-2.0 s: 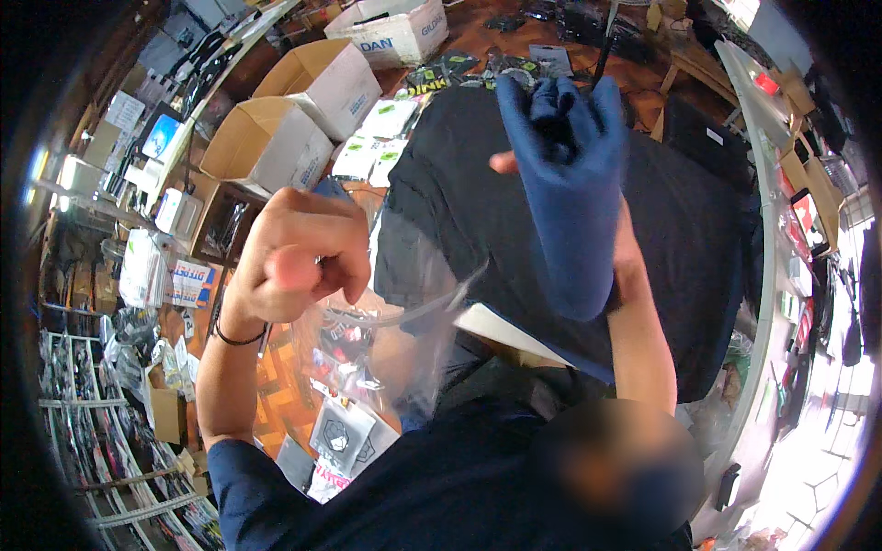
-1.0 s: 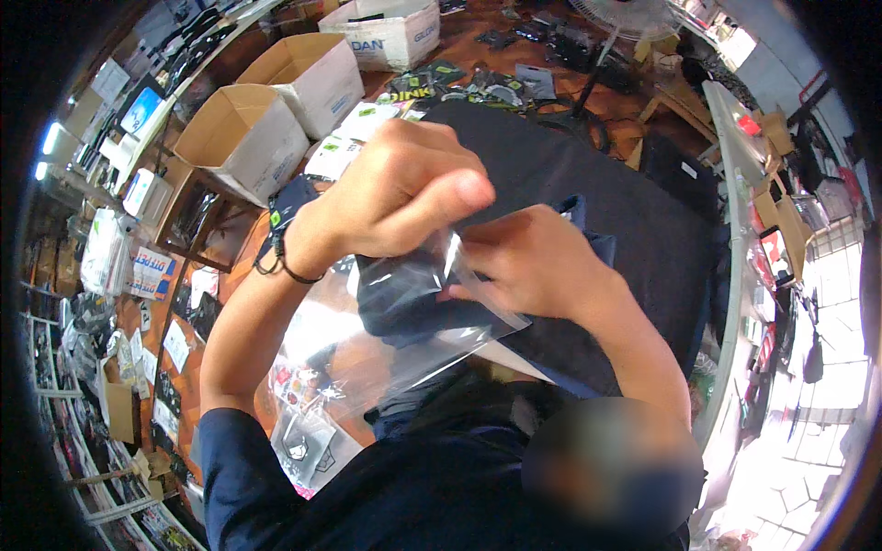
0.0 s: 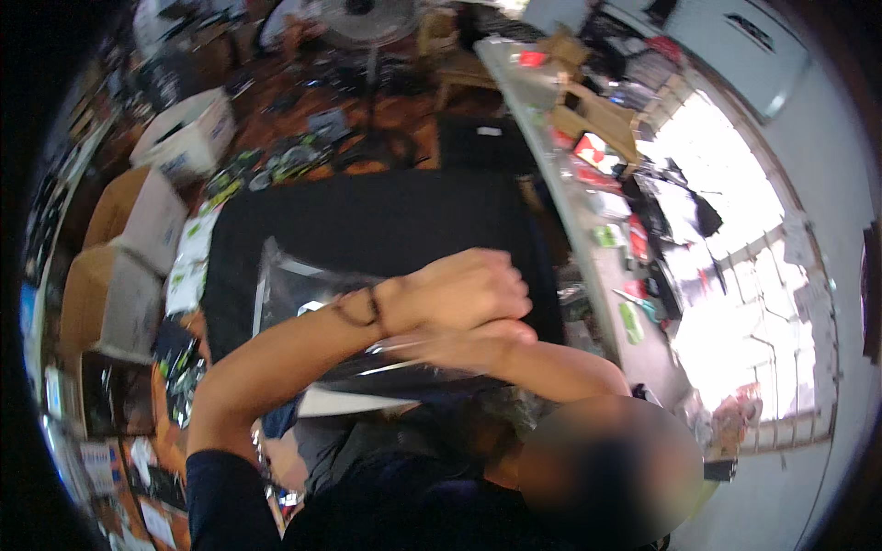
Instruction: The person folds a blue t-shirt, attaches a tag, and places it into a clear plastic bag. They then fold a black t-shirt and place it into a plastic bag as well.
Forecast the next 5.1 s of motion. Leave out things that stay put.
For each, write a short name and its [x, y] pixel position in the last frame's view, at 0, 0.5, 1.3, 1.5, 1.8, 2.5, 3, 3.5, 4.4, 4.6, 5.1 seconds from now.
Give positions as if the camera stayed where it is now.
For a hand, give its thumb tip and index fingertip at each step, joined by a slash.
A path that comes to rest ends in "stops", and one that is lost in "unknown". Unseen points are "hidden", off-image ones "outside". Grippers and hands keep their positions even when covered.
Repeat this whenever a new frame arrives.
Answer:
folded navy t-shirt with green tag: [338, 361] [374, 330] [376, 329] [382, 327] [390, 329] [362, 333] [374, 337] [373, 333] [376, 328] [381, 329] [385, 343]
clear plastic bag: [351, 317] [346, 321] [363, 324] [365, 322] [365, 326] [354, 321] [362, 320] [360, 315] [369, 312] [375, 314] [384, 323]
left hand: [522, 344]/[498, 318] [263, 244]/[268, 244] [291, 290]/[293, 296] [291, 292]/[293, 291] [291, 292]/[293, 287] [261, 322]/[242, 309] [304, 309]/[297, 292] [268, 308]/[308, 289] [305, 313]/[303, 295] [311, 300]/[308, 280] [333, 365]/[304, 316]
right hand: [375, 338]/[373, 310] [369, 349]/[348, 307] [399, 356]/[391, 296] [404, 375]/[384, 344] [414, 383]/[384, 366] [376, 375]/[364, 334] [362, 358]/[343, 330] [321, 337]/[309, 292] [396, 414]/[397, 370] [449, 407]/[456, 396] [446, 358]/[459, 352]

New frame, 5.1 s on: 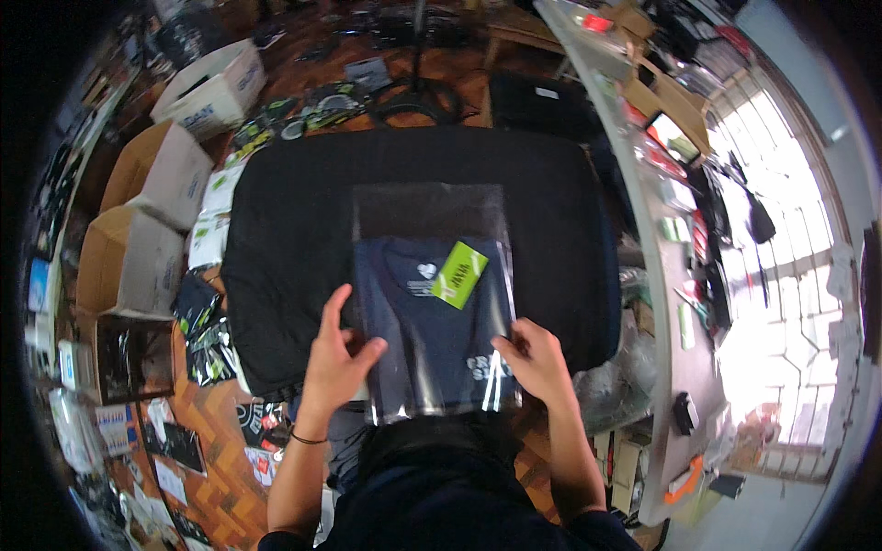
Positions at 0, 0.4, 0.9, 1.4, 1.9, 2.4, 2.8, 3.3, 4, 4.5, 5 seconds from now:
folded navy t-shirt with green tag: [433, 324] [438, 299] [434, 222] [439, 241] [441, 254] [460, 316] [468, 319] [458, 318] stops
clear plastic bag: [433, 300] [436, 278] [434, 240] [439, 264] [440, 278] [452, 344] [468, 287] [458, 285] stops
thin adhesive backing strip: hidden hidden hidden hidden hidden hidden hidden hidden [486, 180] [416, 183] [493, 163]
left hand: [372, 345]/[342, 289] [377, 315]/[347, 271] [372, 274]/[352, 240] [363, 334]/[349, 295] [343, 315]/[365, 289] [329, 265]/[344, 239] [387, 223]/[392, 210] [397, 188]/[400, 185] [391, 179]/[401, 178] stops
right hand: [497, 343]/[511, 338] [503, 315]/[508, 324] [505, 279]/[500, 282] [515, 335]/[523, 313] [516, 331]/[510, 303] [580, 297]/[572, 278] [552, 242]/[556, 220] [439, 291]/[439, 260] [396, 175]/[399, 173] [396, 171]/[405, 173] [517, 142]/[513, 144]

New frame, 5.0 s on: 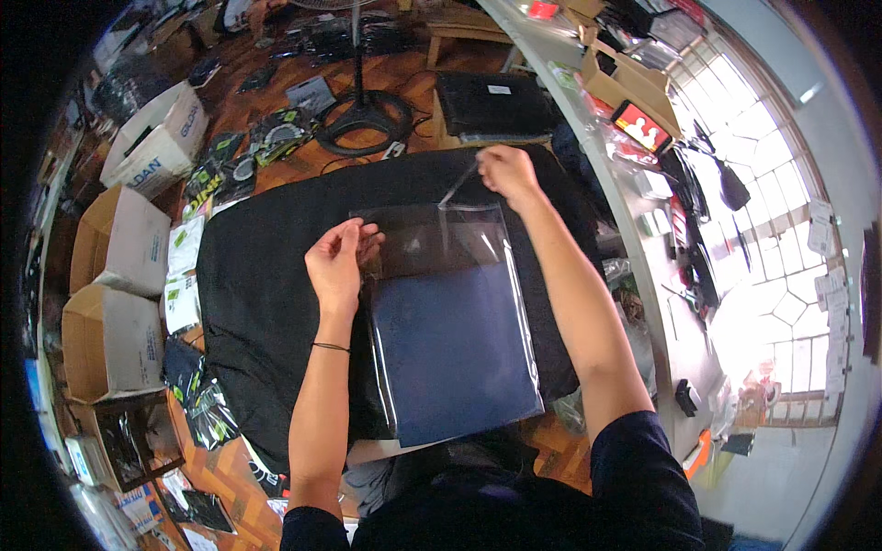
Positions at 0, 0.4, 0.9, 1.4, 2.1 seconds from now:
folded navy t-shirt with green tag: [452, 353] [448, 351] [436, 342] [431, 340] [428, 336]
clear plastic bag: [446, 324] [444, 320] [434, 314] [429, 314] [426, 312]
thin adhesive backing strip: [459, 183] [557, 192] [588, 274] hidden hidden
left hand: [352, 223]/[363, 221] [346, 223]/[354, 218] [335, 221]/[342, 213] [331, 218]/[338, 209] [335, 214]/[343, 206]
right hand: [481, 157]/[477, 160] [611, 193]/[605, 193] [620, 318]/[618, 315] [630, 364]/[644, 354] [580, 446]/[588, 426]

